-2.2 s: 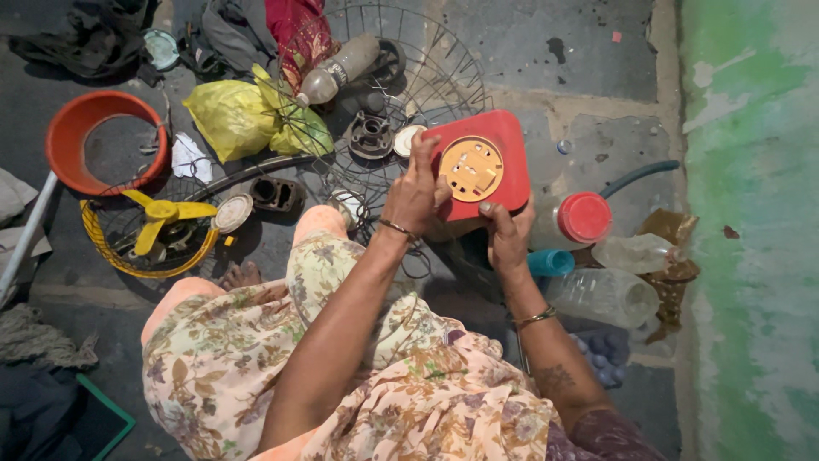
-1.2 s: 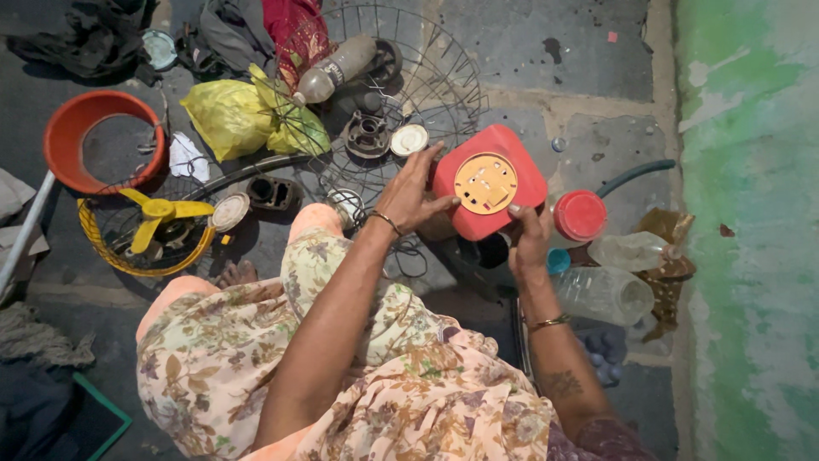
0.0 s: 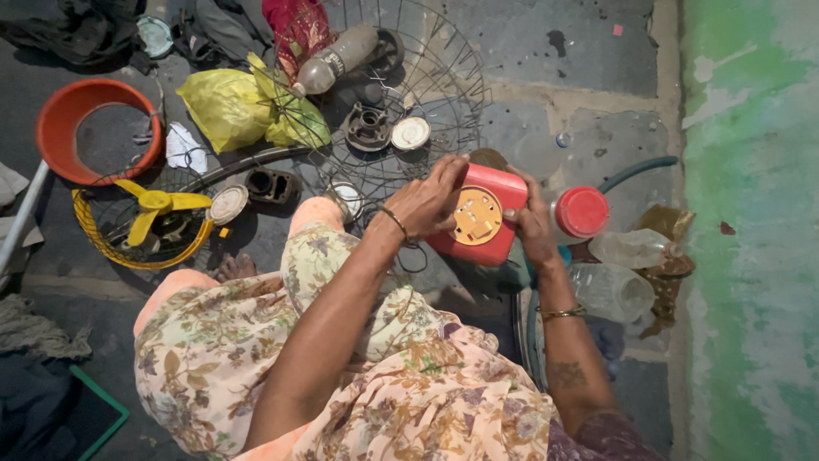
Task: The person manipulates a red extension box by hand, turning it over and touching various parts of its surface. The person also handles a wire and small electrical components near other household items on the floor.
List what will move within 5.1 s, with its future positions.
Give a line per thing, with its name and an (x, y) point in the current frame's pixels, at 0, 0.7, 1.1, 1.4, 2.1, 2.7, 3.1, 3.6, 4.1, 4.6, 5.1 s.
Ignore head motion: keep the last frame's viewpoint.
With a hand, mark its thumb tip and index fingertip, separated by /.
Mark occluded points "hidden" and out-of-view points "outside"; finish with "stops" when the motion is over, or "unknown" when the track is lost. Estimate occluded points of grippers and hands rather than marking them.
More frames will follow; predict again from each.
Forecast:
red extension box with yellow socket face: (477, 214) (490, 219) (481, 203) (491, 175) stops
left hand: (451, 224)/(462, 156) (468, 204)/(460, 180) (466, 183)/(446, 167) (479, 199)/(439, 145) (470, 208)/(438, 140) (466, 207)/(443, 130) (469, 203)/(444, 129) (454, 195)/(451, 125) (453, 183)/(448, 149) (448, 178)/(444, 168) (450, 169)/(435, 166)
right hand: (509, 211)/(510, 170) (528, 204)/(518, 171) (523, 197)/(524, 170) (521, 192)/(542, 170) (506, 200)/(529, 182) (508, 201)/(528, 182) (505, 206)/(530, 186) (491, 215)/(523, 198) (505, 204)/(532, 183) (517, 200)/(536, 175) (515, 197)/(531, 174)

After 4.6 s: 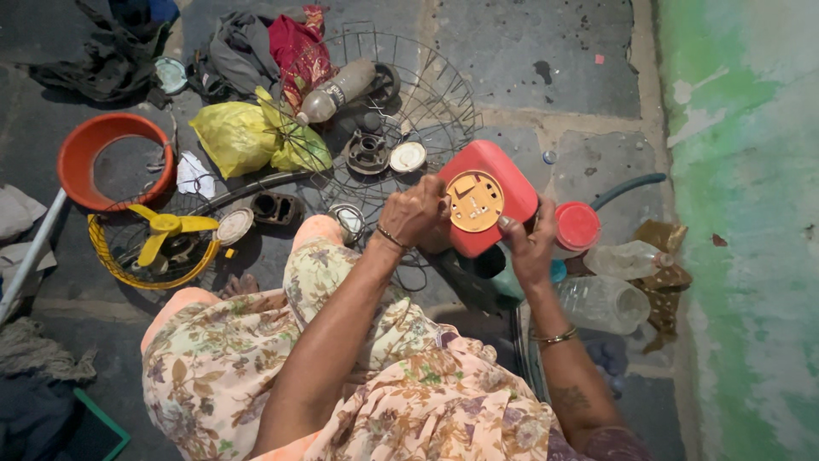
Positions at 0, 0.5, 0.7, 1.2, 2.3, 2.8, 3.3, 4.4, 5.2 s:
red extension box with yellow socket face: (484, 197) (482, 197) (457, 223) (508, 125) (561, 139) (493, 232) (480, 262) (613, 172) (626, 168)
black electrical wire: (409, 275) (409, 275) (408, 272) (414, 217) (392, 165) (393, 152) (384, 148) (419, 164) (428, 161)
left hand: (441, 197)/(436, 188) (442, 189)/(428, 186) (431, 179)/(419, 180) (416, 213)/(422, 201) (389, 161)/(384, 168) (385, 157)/(402, 151) (375, 149)/(393, 148) (384, 167)/(356, 126) (417, 179)/(410, 171)
right hand: (506, 217)/(523, 192) (505, 213)/(519, 192) (480, 218)/(485, 198) (540, 143)/(521, 127) (592, 150)/(554, 143) (521, 214)/(497, 206) (505, 246)/(485, 216) (611, 192)/(569, 167) (605, 182)/(568, 158)

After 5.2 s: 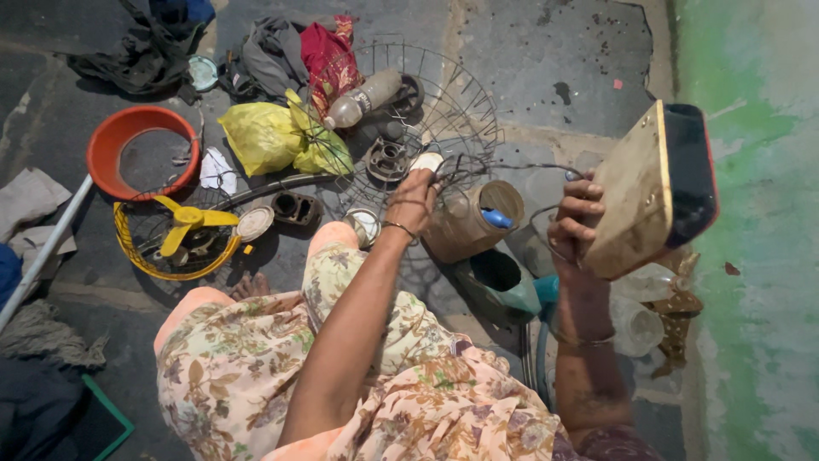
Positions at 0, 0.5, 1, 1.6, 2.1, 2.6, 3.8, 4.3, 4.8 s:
red extension box with yellow socket face: (650, 188) (585, 182) (596, 175) (542, 188) (479, 244) (479, 222) (299, 70) (335, 69) (431, 96)
black electrical wire: (450, 170) (457, 190) (481, 228) (474, 224) (528, 195) (539, 200) (422, 219) (407, 244) (407, 244)
left hand: (437, 187)/(431, 179) (453, 205)/(443, 204) (462, 218)/(456, 211) (460, 194)/(476, 187) (511, 185)/(514, 174) (482, 194)/(460, 150) (262, 78)/(255, 66) (296, 85)/(291, 63) (413, 122)/(379, 90)
right hand: (627, 200)/(592, 175) (622, 199)/(606, 176) (624, 197)/(639, 175) (564, 207)/(583, 174) (508, 249)/(509, 203) (514, 225)/(517, 182) (482, 220)/(483, 205) (477, 204)/(468, 174) (474, 139)/(462, 113)

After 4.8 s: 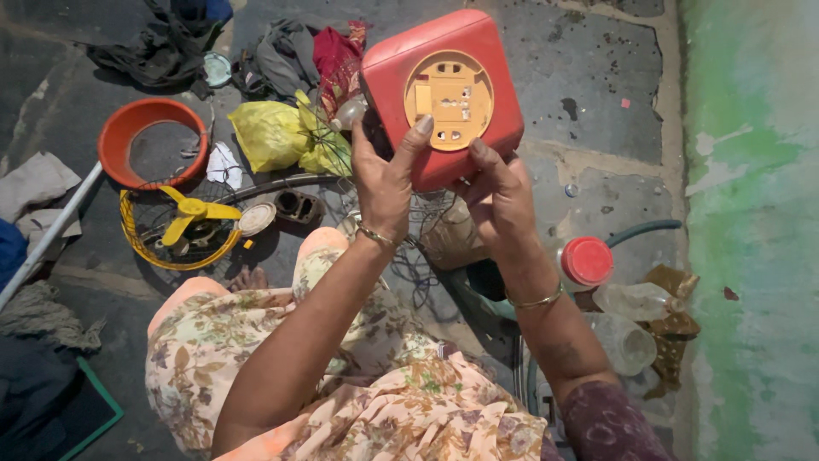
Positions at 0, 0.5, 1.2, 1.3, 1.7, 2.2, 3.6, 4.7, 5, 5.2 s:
red extension box with yellow socket face: (443, 100) (460, 118) (634, 102) (615, 103) (714, 109) (719, 118) (462, 183) (353, 134) (386, 152) (378, 143)
black electrical wire: (412, 250) (410, 225) (475, 217) (478, 219) (438, 156) (376, 148) (446, 255) (438, 212) (497, 190) (500, 192)
left hand: (424, 124)/(393, 92) (418, 167)/(415, 154) (449, 234)/(463, 211) (454, 241)/(468, 224) (434, 183)/(435, 171) (372, 144)/(371, 142) (478, 243)/(469, 239) (322, 150)/(316, 148) (352, 151)/(349, 140) (338, 152)/(343, 138)
right hand: (483, 145)/(472, 119) (523, 136)/(494, 115) (680, 130)/(602, 123) (678, 131)/(599, 125) (791, 150)/(687, 109) (772, 165)/(720, 145) (484, 205)/(488, 195) (483, 192)/(458, 207) (523, 146)/(508, 143) (534, 150)/(524, 145)

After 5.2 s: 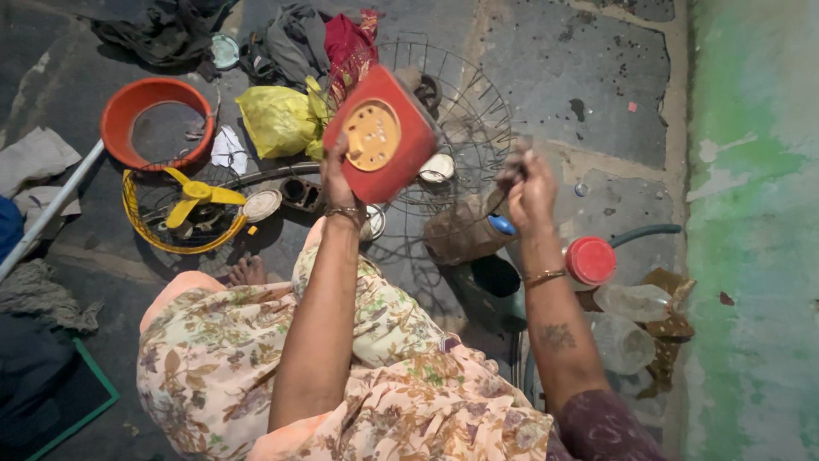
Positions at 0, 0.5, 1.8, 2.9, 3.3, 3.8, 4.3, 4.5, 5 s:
red extension box with yellow socket face: (380, 134) (373, 125) (692, 70) (520, 188) (527, 191) (503, 202) (493, 206) (490, 206) (481, 205)
black electrical wire: (502, 190) (430, 206) (420, 181) (391, 161) (375, 141) (362, 146) stops
left hand: (339, 142)/(344, 128) (335, 142)/(337, 130) (411, 191)/(404, 189) (359, 145)/(381, 144) (358, 147)/(350, 122) (344, 141)/(333, 123) (326, 145)/(347, 130) (330, 146)/(345, 131) (333, 143)/(353, 132)
right hand: (537, 148)/(526, 142) (478, 177)/(482, 156) (751, 103)/(708, 54) (556, 203)/(531, 186) (563, 206)/(539, 187) (534, 212)/(520, 195) (524, 214)/(511, 200) (522, 214)/(509, 199) (512, 211)/(502, 199)

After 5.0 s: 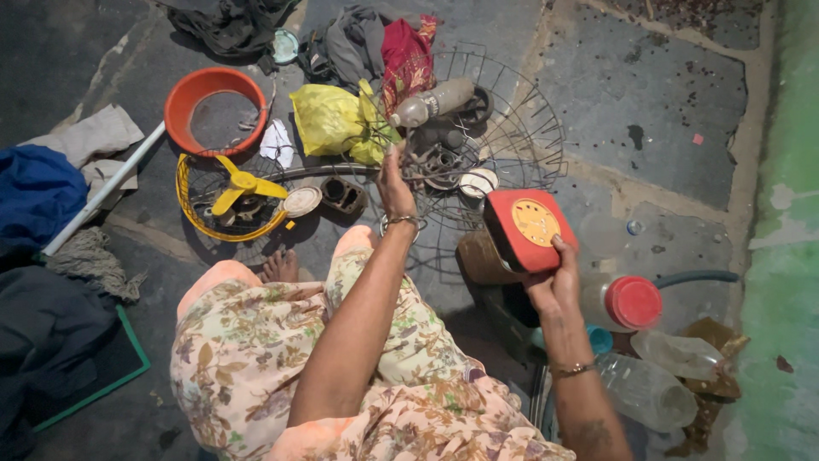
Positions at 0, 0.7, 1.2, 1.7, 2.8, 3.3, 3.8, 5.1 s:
red extension box with yellow socket face: (527, 229) (453, 178) stops
black electrical wire: (412, 160) (425, 169) (429, 170) (398, 153) (455, 179) (424, 183) (442, 149) (524, 214)
left hand: (385, 148)/(406, 139) (392, 150)/(419, 145) (378, 151)/(406, 135) (349, 155)/(365, 129) (473, 208)/(474, 197) (395, 157)/(420, 174) (376, 58)/(415, 112) (579, 191)/(629, 161)
right hand: (556, 239)/(547, 225) (485, 211)/(473, 204) (426, 265)/(421, 264) (457, 268)/(454, 270) (465, 131)/(440, 104) (466, 214)/(462, 201) (478, 241)/(473, 236) (494, 239)/(491, 215)

